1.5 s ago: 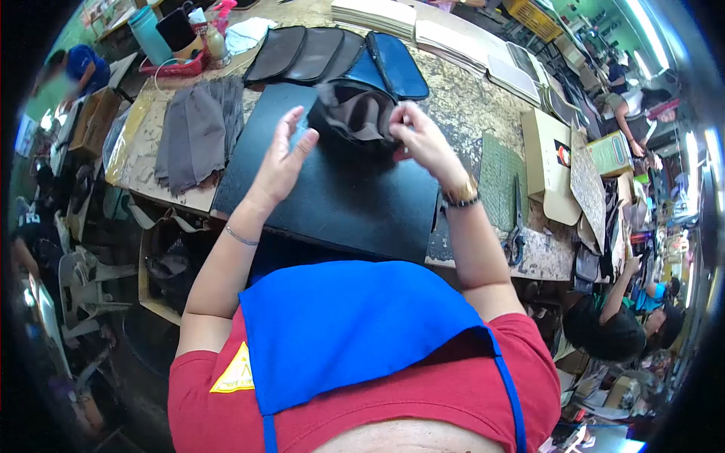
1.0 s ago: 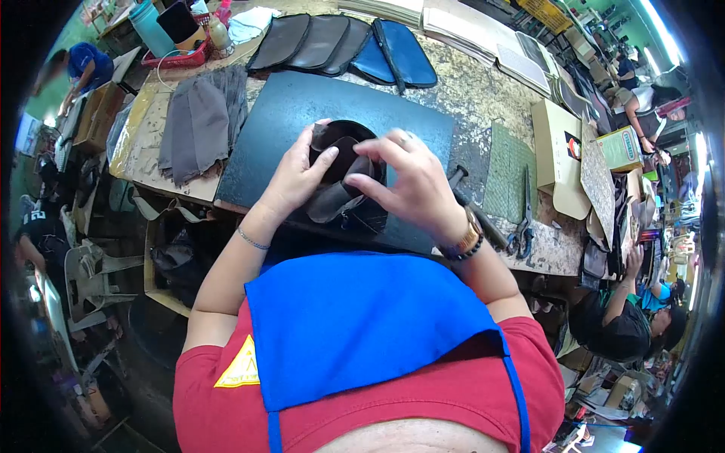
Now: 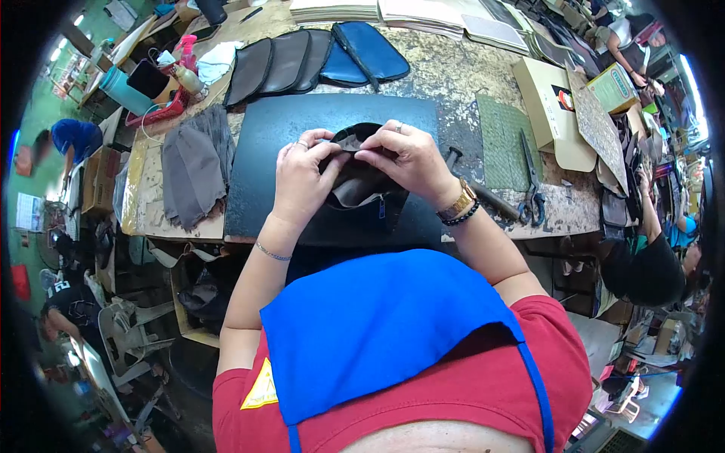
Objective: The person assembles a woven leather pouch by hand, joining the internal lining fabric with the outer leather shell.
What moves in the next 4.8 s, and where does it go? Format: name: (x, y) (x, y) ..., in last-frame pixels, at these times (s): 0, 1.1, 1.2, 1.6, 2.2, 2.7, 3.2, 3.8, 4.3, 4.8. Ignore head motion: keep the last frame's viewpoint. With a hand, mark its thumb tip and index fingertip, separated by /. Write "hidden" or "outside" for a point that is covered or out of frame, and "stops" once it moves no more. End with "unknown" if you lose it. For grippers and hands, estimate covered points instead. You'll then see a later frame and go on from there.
black leather zip pouch with brown lining: (362, 181) (362, 178) (362, 179) (359, 179) (361, 177) (361, 178) (316, 169) (316, 168) (316, 167) (327, 183)
left hand: (345, 160)/(337, 151) (338, 143)/(328, 153) (337, 143)/(327, 149) (340, 140)/(338, 128) (343, 134)/(340, 129) (342, 134)/(340, 132) (311, 129)/(308, 112) (306, 126)/(299, 125) (312, 131)/(303, 130) (292, 159)/(291, 154)
right hand: (365, 158)/(370, 151) (362, 135)/(372, 133) (361, 136)/(372, 133) (357, 134)/(369, 131) (370, 132)/(378, 129) (367, 125)/(373, 121) (343, 128)/(338, 115) (332, 121)/(334, 113) (332, 124)/(334, 120) (353, 148)/(357, 153)

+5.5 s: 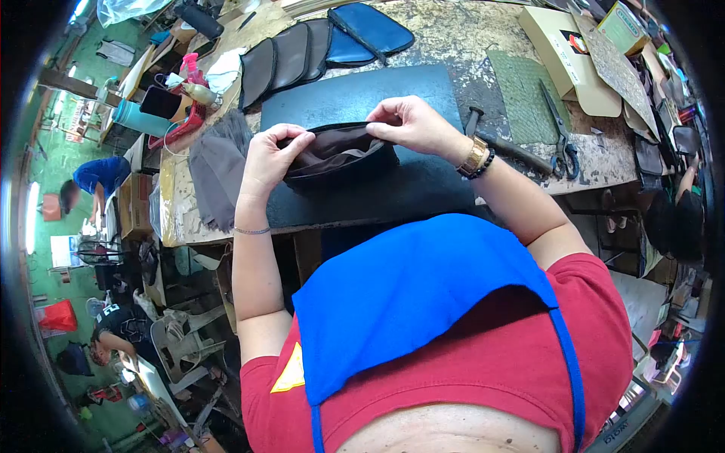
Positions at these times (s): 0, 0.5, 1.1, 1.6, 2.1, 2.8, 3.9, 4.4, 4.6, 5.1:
black leather zip pouch with brown lining: (341, 156) (344, 162) (347, 166) (348, 171) (348, 177) (354, 179) (363, 181) (332, 122) (340, 142) (344, 149)
left hand: (310, 138)/(307, 138) (315, 141)/(311, 144) (325, 144)/(319, 144) (314, 155)/(313, 150) (315, 157)/(310, 156) (321, 153)/(315, 154) (317, 160)/(316, 153) (309, 144)/(279, 120) (307, 151)/(292, 128) (306, 141)/(309, 136)
right hand: (369, 128)/(369, 129) (366, 134)/(369, 133) (360, 139)/(364, 137) (359, 142)/(362, 139) (355, 142)/(359, 141) (336, 146)/(342, 143) (324, 152)/(327, 143) (363, 105)/(364, 101) (365, 137)/(369, 125) (328, 129)/(335, 121)

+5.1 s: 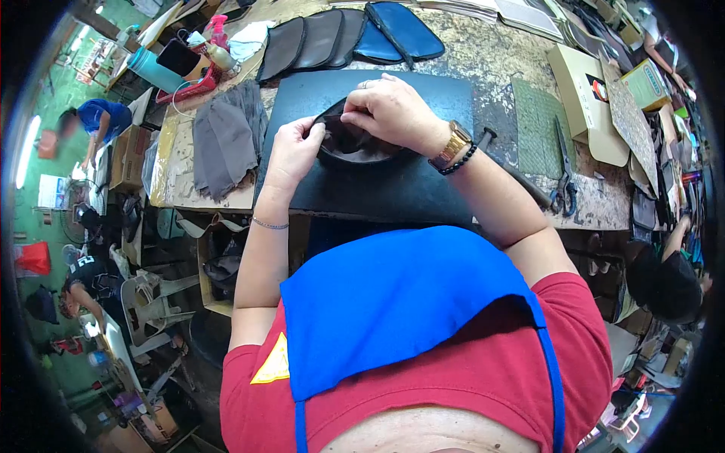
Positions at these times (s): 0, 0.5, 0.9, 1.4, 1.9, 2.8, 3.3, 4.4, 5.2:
black leather zip pouch with brown lining: (358, 142) (355, 140) (357, 143) (360, 143) (364, 144) (373, 160) (372, 156) (374, 152) (379, 142)
left hand: (321, 126)/(324, 122) (325, 129)/(333, 117) (329, 129)/(337, 116) (333, 118)/(335, 108) (337, 124)/(342, 95) (349, 121)/(350, 100) (349, 123)/(362, 93) (369, 115)/(381, 94) (361, 103)/(375, 93)
right hand: (348, 118)/(356, 112) (347, 111)/(356, 106) (347, 114)/(355, 110) (365, 110)/(371, 107) (366, 108)/(374, 102) (380, 124)/(389, 118) (382, 112)/(394, 108) (404, 108)/(413, 108) (417, 109)/(410, 89)

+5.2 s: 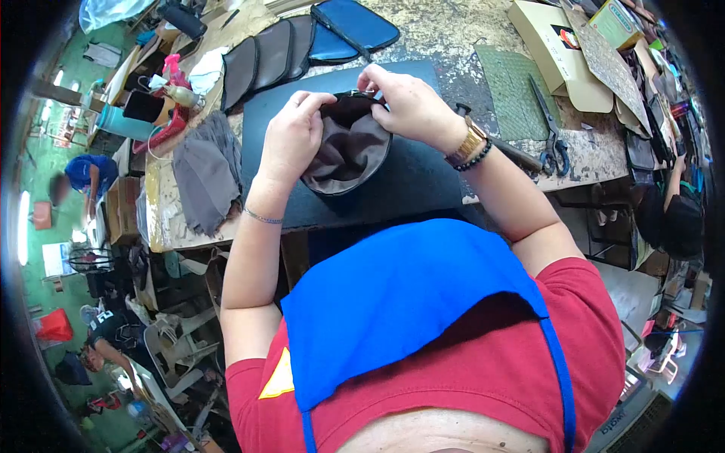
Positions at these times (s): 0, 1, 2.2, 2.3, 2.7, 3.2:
black leather zip pouch with brown lining: (346, 147) (347, 141) (311, 124) (305, 127) (304, 133) (298, 132)
left hand: (318, 113)/(330, 98) (320, 106)/(318, 98) (312, 150)/(299, 127) (326, 174)/(318, 155) (318, 172)/(315, 165) (253, 149)/(250, 135)
right hand: (377, 103)/(365, 86) (339, 94)/(339, 85) (341, 167)/(329, 149) (340, 166)/(330, 151) (339, 171)/(332, 160) (362, 128)/(341, 114)

